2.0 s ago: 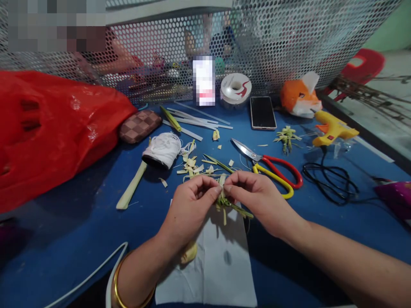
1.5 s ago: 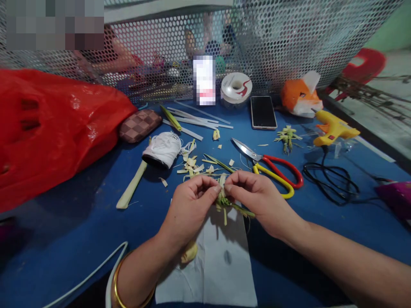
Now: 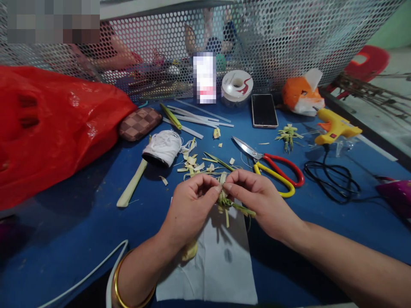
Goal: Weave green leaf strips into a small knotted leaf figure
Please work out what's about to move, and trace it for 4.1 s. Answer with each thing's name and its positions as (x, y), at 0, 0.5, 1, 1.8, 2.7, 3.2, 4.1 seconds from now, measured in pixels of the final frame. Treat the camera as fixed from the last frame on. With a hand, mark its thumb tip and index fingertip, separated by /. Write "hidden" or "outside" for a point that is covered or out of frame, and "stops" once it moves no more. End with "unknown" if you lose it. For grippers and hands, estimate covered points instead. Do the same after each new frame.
woven green leaf figure: (225, 199) (226, 199) (227, 201) (222, 201) (215, 193) (219, 178) (224, 181)
left hand: (222, 187)/(221, 190) (224, 184)/(224, 189) (223, 189)/(224, 192) (221, 191)/(221, 194) (215, 177)/(215, 181) (222, 180)/(218, 181) (226, 186)/(221, 183)
right hand: (224, 184)/(230, 192) (223, 183)/(230, 193) (222, 186)/(231, 193) (226, 188)/(232, 197) (219, 192)/(224, 201) (222, 180)/(226, 181) (230, 174)/(229, 181)

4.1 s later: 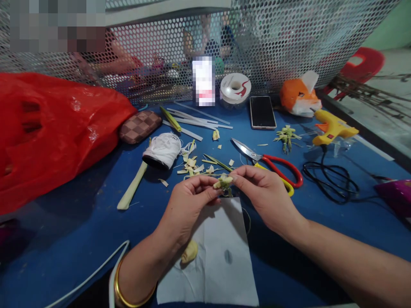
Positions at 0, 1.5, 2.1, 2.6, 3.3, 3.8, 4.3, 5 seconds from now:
woven green leaf figure: (223, 183) (227, 195) (223, 201) (223, 205) (221, 199) (218, 201) (220, 202) (223, 199)
left hand: (226, 188)/(221, 185) (220, 185)/(223, 184) (219, 187)/(218, 183) (221, 192)/(219, 190) (221, 189)/(218, 185) (219, 190)/(220, 185) stops
right hand: (230, 176)/(229, 182) (231, 176)/(227, 194) (220, 187)/(223, 192) (219, 192)/(222, 195) (222, 190)/(226, 193) (222, 193)/(224, 196) (220, 189)/(227, 194) (226, 191)/(226, 200)

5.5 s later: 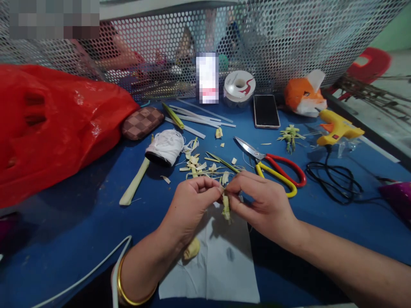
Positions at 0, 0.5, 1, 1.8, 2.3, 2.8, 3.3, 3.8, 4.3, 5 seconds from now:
woven green leaf figure: (225, 201) (222, 196) (226, 199) (222, 198) (221, 195) (213, 186) (217, 185) (217, 188) (212, 193) (219, 175)
left hand: (225, 189)/(223, 191) (221, 183)/(221, 184) (221, 185)/(225, 189) (220, 185)/(223, 189) (218, 181)/(218, 185) (212, 168)/(212, 174) (221, 179)/(213, 174) (220, 183)/(216, 181) (219, 178)/(212, 186) (216, 173)/(214, 175)
right hand: (230, 193)/(231, 204) (231, 186)/(230, 193) (229, 185)/(227, 189) (232, 188)/(230, 195) (232, 181)/(231, 189) (224, 190)/(220, 194) (225, 190)/(219, 192) (223, 192)/(220, 197) (223, 194)/(217, 198) (226, 182)/(223, 193)

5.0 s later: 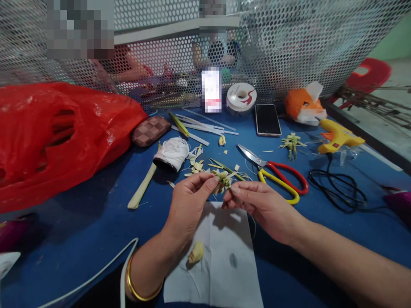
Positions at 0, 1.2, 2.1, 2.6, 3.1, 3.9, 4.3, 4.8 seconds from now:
woven green leaf figure: (223, 181) (227, 187) (224, 188) (220, 184) (226, 186) (214, 185) (212, 182) (211, 181)
scissors with red and yellow handles: (269, 169) (269, 169) (269, 169) (269, 169) (269, 169) (265, 168) (262, 170) (251, 190)
left hand: (220, 178)/(218, 180) (225, 182)/(224, 187) (226, 183)/(223, 192) (229, 189)/(221, 193) (232, 189)/(229, 190) (217, 176)/(213, 180) (213, 170)/(212, 178) (211, 170)/(213, 176)
right hand: (229, 187)/(226, 198) (229, 182)/(231, 189) (225, 194)/(229, 202) (224, 197)/(227, 201) (231, 185)/(232, 190) (282, 181)/(273, 165) (265, 183)/(255, 158) (247, 205)/(244, 181)

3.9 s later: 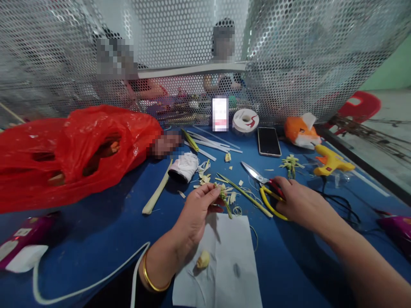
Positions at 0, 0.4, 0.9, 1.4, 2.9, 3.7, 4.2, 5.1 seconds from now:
scissors with red and yellow handles: (267, 185) (264, 186) (254, 203) (250, 210) (248, 210) (258, 202) (267, 196) (260, 212)
left hand: (226, 188)/(221, 192) (223, 183)/(221, 189) (221, 183)/(222, 188) (223, 189)/(224, 189) (226, 191)/(224, 188) (224, 183)/(220, 187) (232, 197)/(222, 189) (228, 192)/(224, 189)
right hand: (283, 198)/(275, 182) (267, 198)/(258, 175) (251, 217)/(248, 194) (248, 221)/(241, 196) (248, 221)/(241, 197) (249, 210)/(247, 194) (255, 205)/(256, 186) (252, 228)/(246, 198)

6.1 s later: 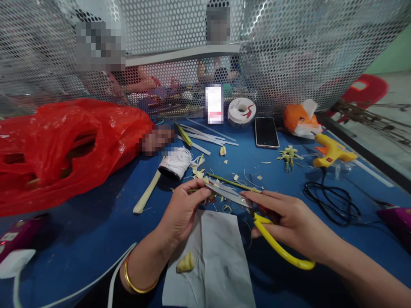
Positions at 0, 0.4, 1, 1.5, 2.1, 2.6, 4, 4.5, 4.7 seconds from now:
woven green leaf figure: (209, 187) (209, 189) (213, 186) (213, 184) (224, 196) (226, 198) (278, 161) (284, 158) (284, 158)
scissors with red and yellow handles: (256, 212) (255, 212) (262, 189) (257, 190) (241, 187) (241, 187) (241, 187) (254, 200) (253, 199)
left hand: (214, 189)/(213, 188) (215, 188)/(213, 190) (214, 181)/(212, 182) (214, 188)/(210, 185) (231, 205)/(226, 198) (232, 206)/(227, 202) (236, 206)/(232, 199) (212, 186)/(211, 186) (199, 177)/(199, 178)
right hand: (249, 225)/(239, 197) (250, 222)/(239, 196) (258, 199)/(254, 178) (264, 191)/(262, 182) (228, 199)/(230, 196) (227, 201)/(230, 199) (284, 153)/(283, 158) (259, 181)/(258, 180) (257, 193)/(257, 187)

